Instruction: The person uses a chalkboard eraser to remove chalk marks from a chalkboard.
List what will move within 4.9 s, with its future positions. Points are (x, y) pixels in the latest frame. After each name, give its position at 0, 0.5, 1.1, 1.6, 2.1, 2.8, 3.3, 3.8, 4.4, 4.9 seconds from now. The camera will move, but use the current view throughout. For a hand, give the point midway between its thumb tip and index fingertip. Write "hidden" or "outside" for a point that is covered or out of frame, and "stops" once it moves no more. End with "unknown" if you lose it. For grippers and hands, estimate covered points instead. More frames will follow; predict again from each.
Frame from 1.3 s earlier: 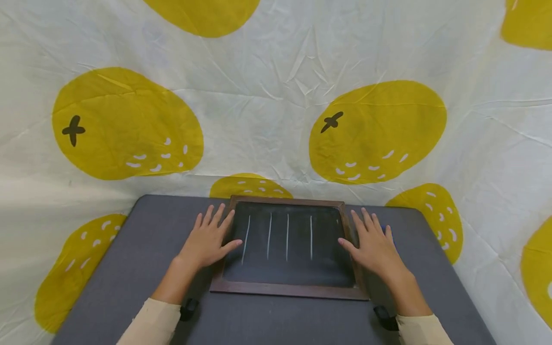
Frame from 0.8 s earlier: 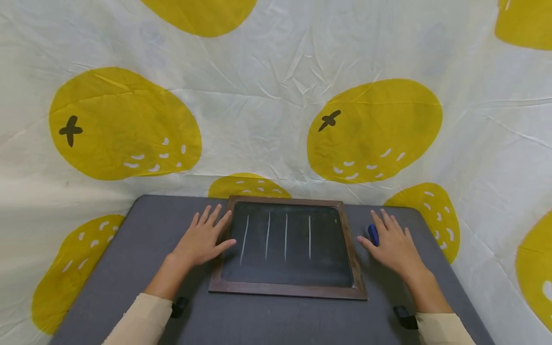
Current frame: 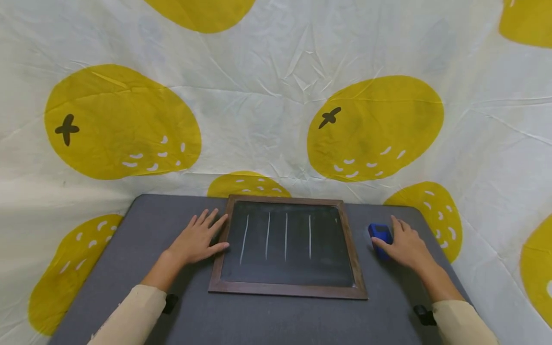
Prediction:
blue chalkboard eraser: (383, 240) (383, 240) (383, 238) (382, 238) (383, 238) (382, 240) (381, 238) (369, 232) (343, 235) (328, 250)
right hand: (390, 229) (391, 237) (392, 241) (391, 241) (392, 240) (390, 241) (390, 240) (377, 234) (351, 235) (335, 250)

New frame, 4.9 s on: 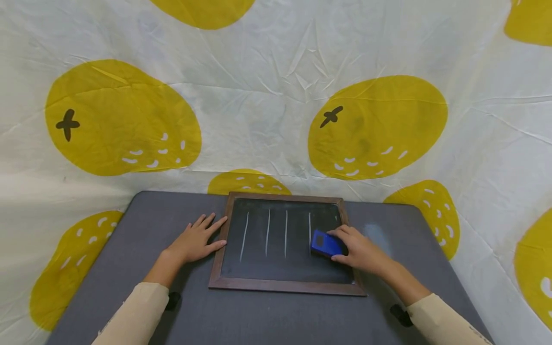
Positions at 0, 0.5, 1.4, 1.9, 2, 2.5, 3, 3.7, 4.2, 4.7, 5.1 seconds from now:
blue chalkboard eraser: (329, 245) (323, 266) (320, 249) (317, 225) (317, 220) (317, 207) (318, 209) (319, 233) (320, 265) (319, 271) (318, 257)
right hand: (335, 247) (329, 267) (326, 249) (324, 224) (324, 220) (325, 205) (326, 208) (327, 235) (327, 265) (325, 270) (325, 257)

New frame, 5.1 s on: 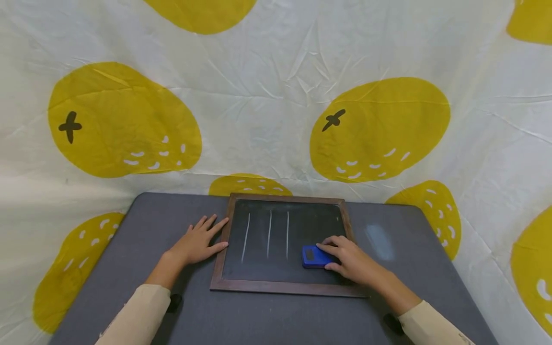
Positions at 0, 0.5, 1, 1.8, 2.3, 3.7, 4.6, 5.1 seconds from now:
blue chalkboard eraser: (320, 257) (316, 226) (314, 208) (315, 213) (313, 235) (296, 271) (290, 236) (292, 211)
right hand: (327, 257) (324, 225) (322, 207) (321, 214) (320, 236) (302, 271) (296, 236) (299, 210)

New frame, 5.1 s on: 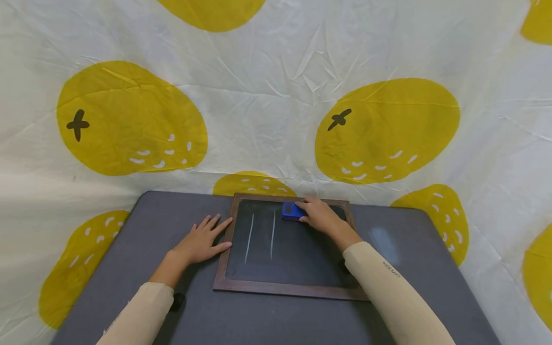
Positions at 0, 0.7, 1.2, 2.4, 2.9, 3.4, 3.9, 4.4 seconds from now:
blue chalkboard eraser: (296, 212) (297, 209) (298, 230) (299, 266) (297, 237) (296, 212) stops
right hand: (303, 212) (304, 211) (304, 232) (304, 267) (304, 237) (303, 212) stops

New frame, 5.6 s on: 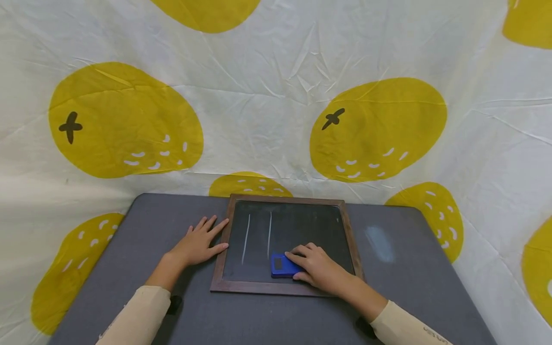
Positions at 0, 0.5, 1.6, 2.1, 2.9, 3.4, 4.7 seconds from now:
blue chalkboard eraser: (288, 265) (279, 269) (269, 240) (272, 216) (274, 208) (274, 229) (272, 259)
right hand: (294, 266) (284, 270) (275, 241) (278, 216) (280, 208) (279, 231) (277, 259)

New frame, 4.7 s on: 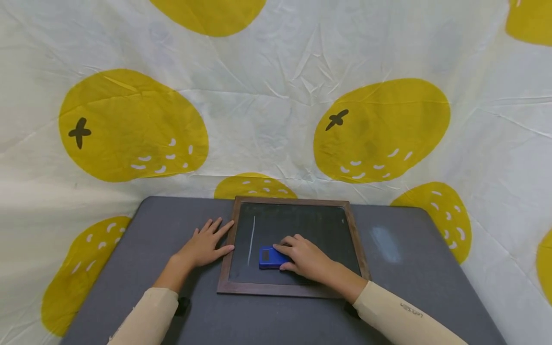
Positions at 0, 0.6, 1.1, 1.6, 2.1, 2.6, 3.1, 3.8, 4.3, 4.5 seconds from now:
blue chalkboard eraser: (276, 258) (278, 224) (278, 209) (279, 208) (280, 210) (277, 230) (275, 257) (260, 272) (244, 270) (244, 268)
right hand: (281, 258) (284, 224) (285, 209) (286, 207) (286, 210) (283, 230) (279, 259) (265, 274) (248, 271) (249, 269)

